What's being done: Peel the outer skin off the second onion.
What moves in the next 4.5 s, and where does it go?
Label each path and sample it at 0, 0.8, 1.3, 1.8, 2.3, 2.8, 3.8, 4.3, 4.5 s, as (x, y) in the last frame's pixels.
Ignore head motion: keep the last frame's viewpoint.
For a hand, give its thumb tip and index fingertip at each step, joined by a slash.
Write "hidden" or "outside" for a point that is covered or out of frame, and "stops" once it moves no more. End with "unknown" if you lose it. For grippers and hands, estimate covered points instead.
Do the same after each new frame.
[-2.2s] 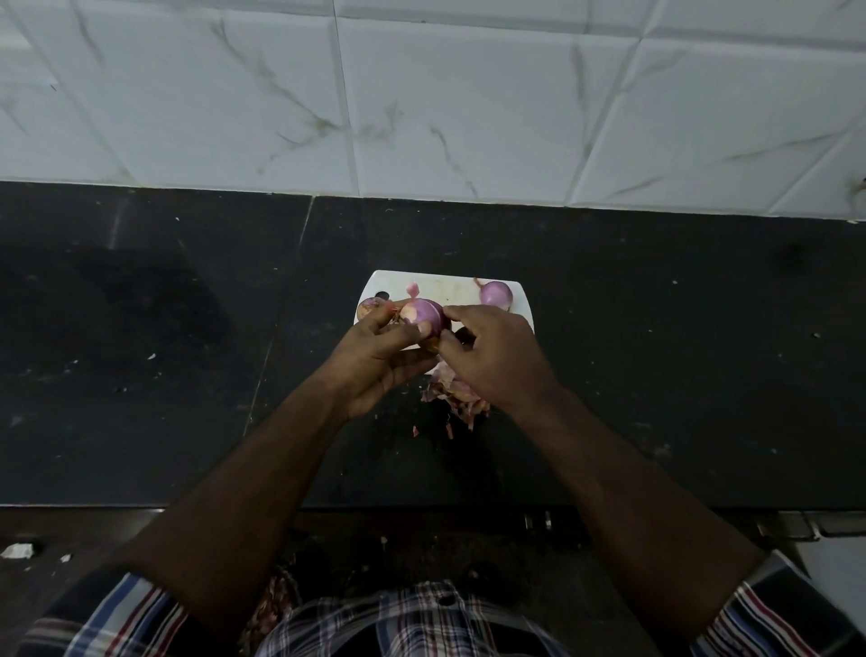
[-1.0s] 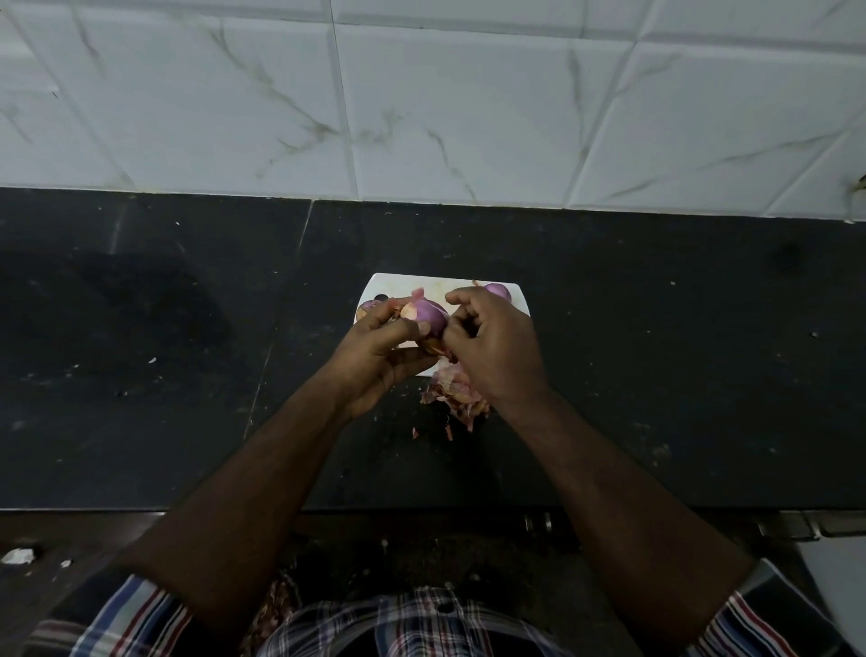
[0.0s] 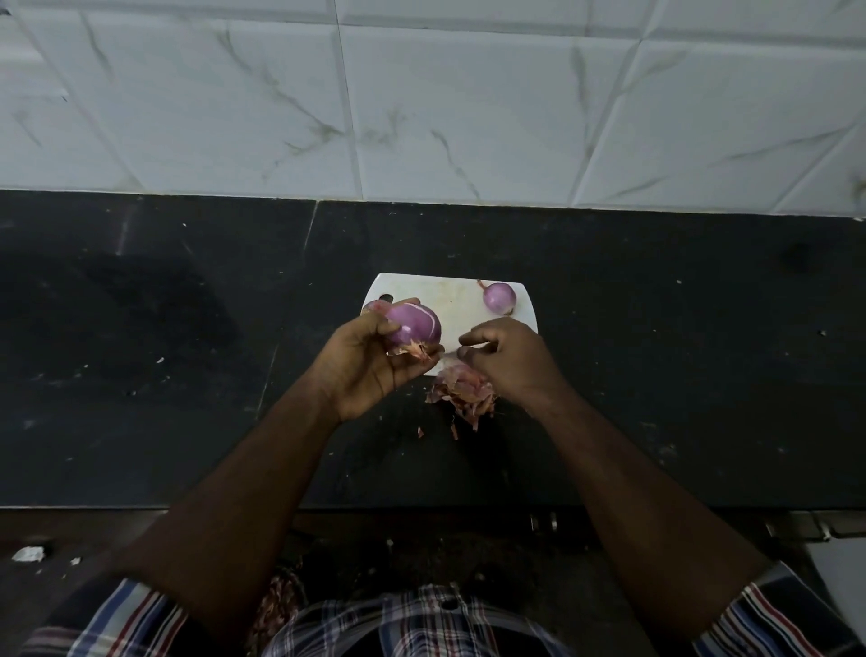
left hand: (406, 332)/(423, 308) (432, 329)/(430, 307) (437, 322)/(433, 302) (433, 321)/(429, 301) (427, 324)/(439, 309) (409, 296)/(438, 323) (424, 284)/(453, 330) stops
right hand: (465, 344)/(460, 334) (438, 335)/(437, 299) (459, 325)/(447, 293) (452, 328)/(447, 306) (473, 328)/(471, 322) (461, 329)/(458, 306) (438, 327)/(449, 309) stops

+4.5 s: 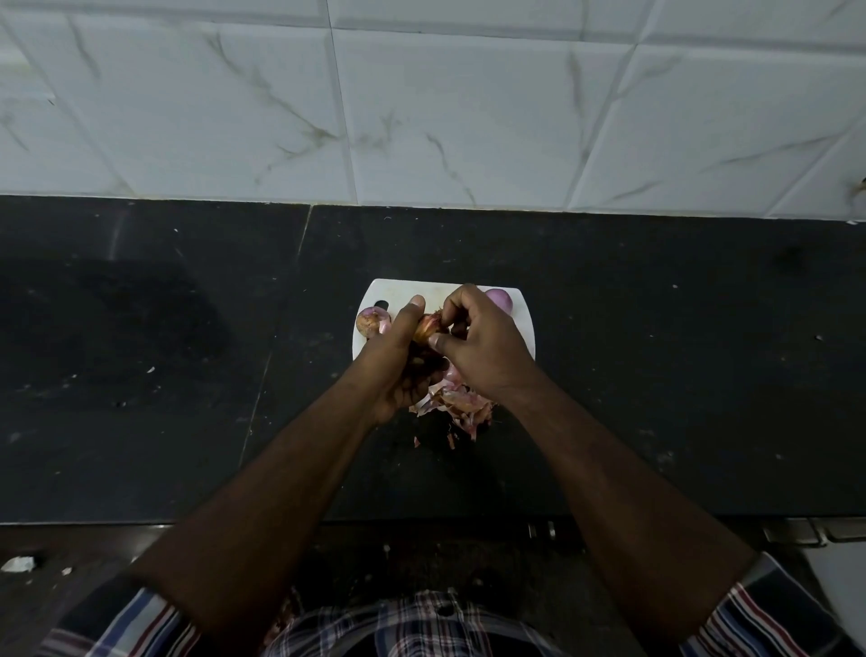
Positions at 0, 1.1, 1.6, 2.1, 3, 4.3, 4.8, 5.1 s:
large red onion: (424, 333) (415, 326) (409, 334) (414, 349) (421, 336) stops
left hand: (421, 298)/(445, 339) (407, 295)/(443, 335) (406, 306)/(420, 327) (435, 357)/(429, 331) (442, 373)/(428, 309) (445, 363)/(430, 312) (442, 369)/(428, 318) (433, 371)/(432, 315)
right hand: (433, 335)/(444, 323) (428, 319)/(434, 302) (471, 346)/(462, 331) (456, 336)/(444, 326) (438, 358)/(426, 317) (467, 325)/(455, 315) (444, 322)/(445, 294) (452, 334)/(449, 317)

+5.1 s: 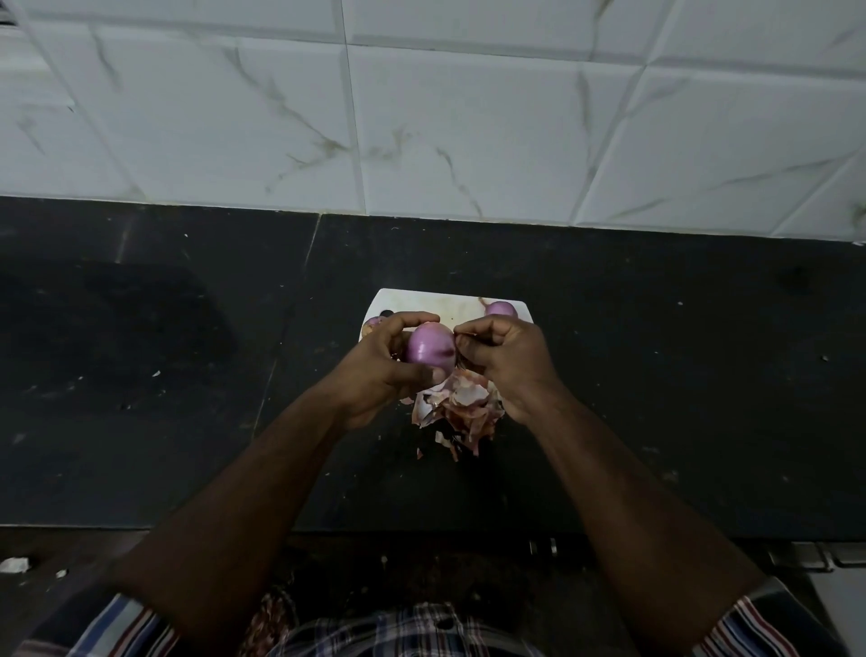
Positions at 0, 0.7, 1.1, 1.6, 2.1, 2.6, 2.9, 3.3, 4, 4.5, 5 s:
large red onion: (430, 347) (433, 338) (432, 339) (442, 344) (452, 341) (449, 363) (438, 344) (437, 331) (439, 353) (438, 342) (443, 334)
left hand: (438, 384)/(439, 327) (444, 364)/(439, 314) (444, 353)/(441, 320) (458, 376)/(446, 322) (470, 376)/(455, 315) (462, 394)/(455, 337) (456, 372)/(440, 319) (456, 345)/(444, 314) (461, 385)/(453, 322) (455, 376)/(446, 313) (470, 364)/(448, 306)
right hand: (458, 347)/(456, 330) (473, 334)/(466, 324) (451, 341)/(455, 320) (464, 343)/(463, 331) (470, 339)/(466, 325) (477, 353)/(469, 338) (474, 358)/(468, 324) (464, 330)/(457, 327) (474, 349)/(460, 339) (458, 347)/(449, 328) (465, 329)/(458, 330)

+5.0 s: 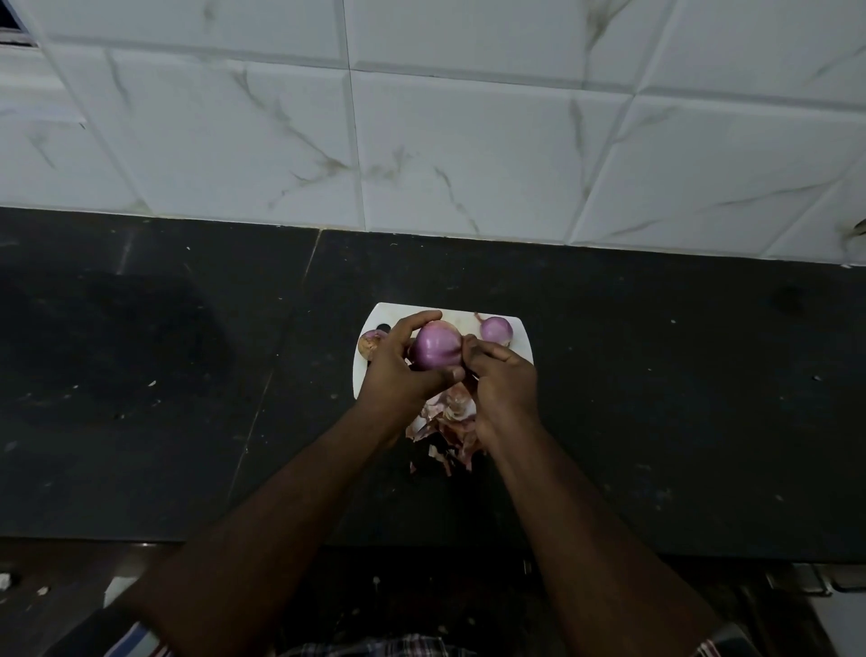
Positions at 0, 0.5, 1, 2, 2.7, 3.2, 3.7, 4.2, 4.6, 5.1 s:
large red onion: (437, 347) (438, 343) (431, 355) (423, 354) (426, 355) (422, 348) (417, 340) (423, 344) (414, 341) (426, 349)
left hand: (463, 377)/(443, 319) (460, 360)/(436, 330) (457, 381)/(438, 337) (447, 373)/(430, 341) (441, 370)/(435, 342) (431, 351)/(431, 328) (412, 333)/(424, 327) (420, 329)/(428, 335) (411, 323)/(426, 336) (421, 337)/(433, 335)
right hand: (459, 342)/(452, 343) (468, 357)/(464, 341) (460, 337)/(451, 329) (451, 357)/(451, 336) (453, 360)/(450, 349) (454, 351)/(456, 341) (469, 362)/(454, 350) (460, 351)/(444, 341) (471, 377)/(453, 375) (458, 341)/(446, 320)

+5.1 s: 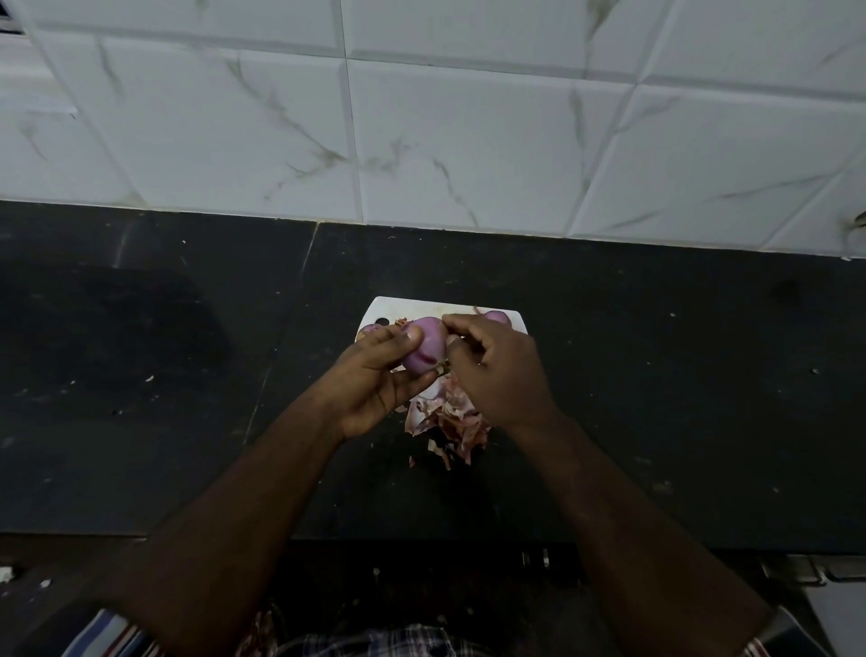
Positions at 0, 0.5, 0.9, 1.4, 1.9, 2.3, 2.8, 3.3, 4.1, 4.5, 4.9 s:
large red onion: (425, 344) (428, 344) (427, 342) (426, 338) (429, 329) (430, 325) (429, 335) stops
left hand: (420, 332)/(432, 329) (429, 335)/(437, 325) (434, 336)/(435, 323) (435, 339)/(432, 320) (438, 330)/(432, 312) (436, 323)/(436, 304) (433, 314)/(453, 324) stops
right hand: (457, 336)/(445, 314) (469, 329)/(456, 312) (463, 331)/(453, 314) (464, 329)/(455, 312) (468, 324)/(459, 307) (466, 322)/(459, 295) (447, 340)/(458, 313) (446, 338)/(457, 314) (451, 334)/(459, 322) stops

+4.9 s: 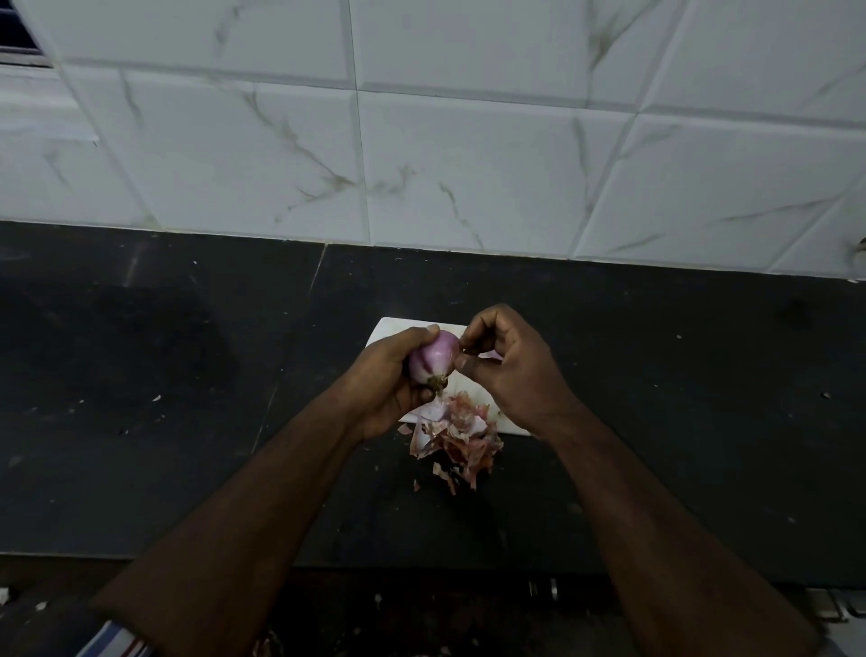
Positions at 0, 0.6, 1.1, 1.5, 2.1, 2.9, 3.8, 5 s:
large red onion: (434, 356) (435, 359) (433, 359) (424, 354) (419, 373) (430, 369) (437, 371) (434, 363)
left hand: (436, 332)/(454, 346) (440, 336)/(457, 349) (435, 335)/(448, 348) (427, 334)/(444, 345) (418, 375)/(436, 347) (449, 375)/(450, 358) (437, 352)/(455, 343) (465, 388)/(440, 340)
right hand: (454, 360)/(466, 344) (454, 365)/(468, 350) (461, 362)/(466, 358) (461, 360)/(458, 357) (469, 400)/(460, 384) (452, 342)/(439, 340) (477, 344)/(466, 338) (480, 341)/(467, 345)

